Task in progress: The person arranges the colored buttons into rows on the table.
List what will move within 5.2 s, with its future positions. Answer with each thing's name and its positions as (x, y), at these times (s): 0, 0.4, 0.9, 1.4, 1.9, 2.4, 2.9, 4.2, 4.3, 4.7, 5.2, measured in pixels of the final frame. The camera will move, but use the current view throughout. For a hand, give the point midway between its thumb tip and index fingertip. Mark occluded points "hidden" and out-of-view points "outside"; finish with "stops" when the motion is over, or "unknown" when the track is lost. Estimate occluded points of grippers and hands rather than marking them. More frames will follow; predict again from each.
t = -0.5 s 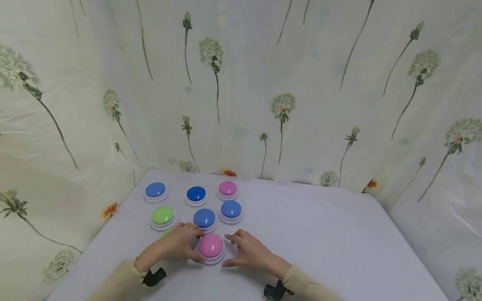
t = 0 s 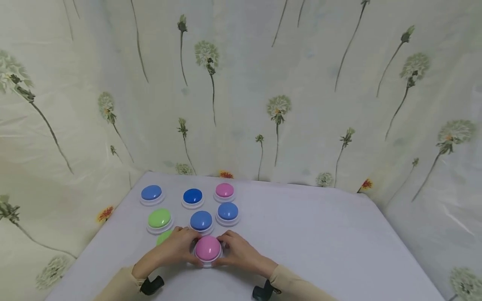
pink button with white base: (208, 250) (212, 250) (242, 246) (264, 244) (270, 228) (268, 211) (265, 209) stops
left hand: (214, 247) (219, 248) (248, 244) (268, 242) (273, 226) (272, 212) (269, 209) (267, 200) (266, 199) (261, 204) (250, 210)
right hand: (223, 248) (227, 247) (255, 244) (276, 243) (281, 227) (279, 212) (276, 210) (279, 203) (279, 203) (281, 207) (281, 215)

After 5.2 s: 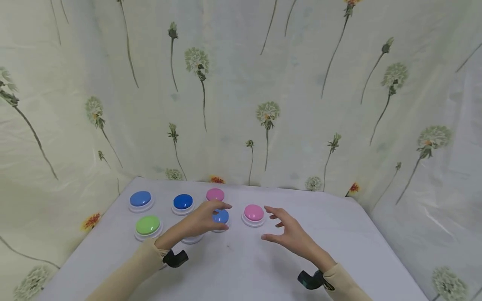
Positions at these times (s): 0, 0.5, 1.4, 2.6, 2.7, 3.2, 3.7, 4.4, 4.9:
light blue button with white base: (220, 217) (220, 217) (220, 217) (218, 216) (218, 216) (219, 216) (220, 215) (240, 221) (265, 233)
left hand: (240, 214) (226, 215) (220, 204) (224, 216) (225, 216) (226, 215) (226, 214) (247, 221) (269, 231)
right hand: (270, 218) (258, 217) (241, 205) (232, 217) (231, 217) (232, 216) (233, 216) (253, 221) (276, 232)

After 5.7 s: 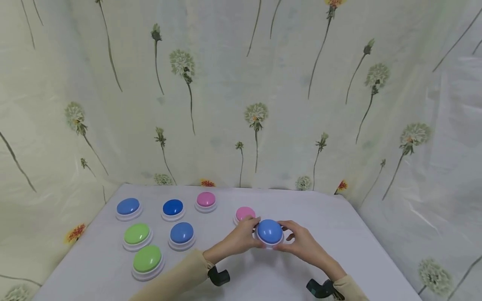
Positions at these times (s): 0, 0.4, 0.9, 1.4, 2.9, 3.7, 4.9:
light blue button with white base: (270, 232) (275, 230) (276, 226) (275, 222) stops
left hand: (272, 229) (277, 227) (279, 225) (277, 220) (274, 235) (242, 241) (184, 226)
right hand: (282, 231) (288, 229) (289, 226) (288, 220) (272, 224) (252, 237) (200, 232)

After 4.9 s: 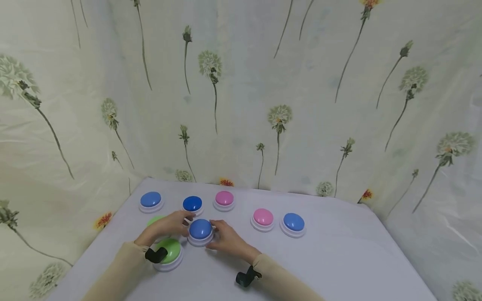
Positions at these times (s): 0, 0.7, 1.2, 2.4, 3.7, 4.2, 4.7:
light blue button with white base: (200, 231) (200, 231) (200, 229) (233, 234) (313, 258) (328, 255) (330, 250)
left hand: (203, 223) (207, 227) (207, 226) (239, 232) (313, 252) (328, 250) (329, 251)
right hand: (218, 230) (215, 230) (215, 228) (247, 233) (324, 258) (339, 254) (343, 251)

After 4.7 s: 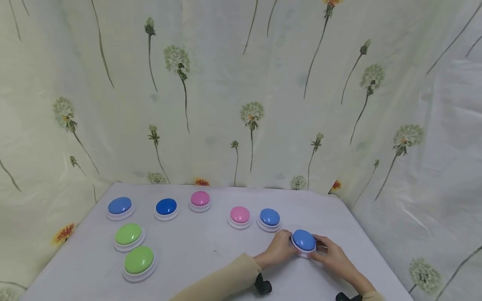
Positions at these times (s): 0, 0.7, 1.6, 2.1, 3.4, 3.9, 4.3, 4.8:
light blue button with white base: (304, 242) (301, 224) stops
left hand: (303, 243) (301, 225) (299, 239) (269, 248) (171, 256) (134, 257) (140, 259) (147, 257)
right hand: (316, 241) (317, 224) (308, 221) (281, 240) (196, 249) (172, 246) (162, 249) (159, 254)

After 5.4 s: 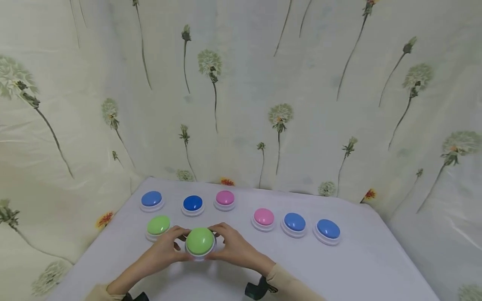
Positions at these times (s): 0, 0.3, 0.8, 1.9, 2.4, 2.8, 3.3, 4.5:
green button with white base: (200, 242) (230, 245) (274, 256) (365, 262) (369, 249) (368, 245) stops
left hand: (207, 241) (234, 244) (277, 254) (366, 263) (373, 253) (373, 254) (375, 254) (314, 289)
right hand: (215, 239) (243, 243) (286, 256) (377, 261) (384, 247) (383, 244) (380, 241) (319, 253)

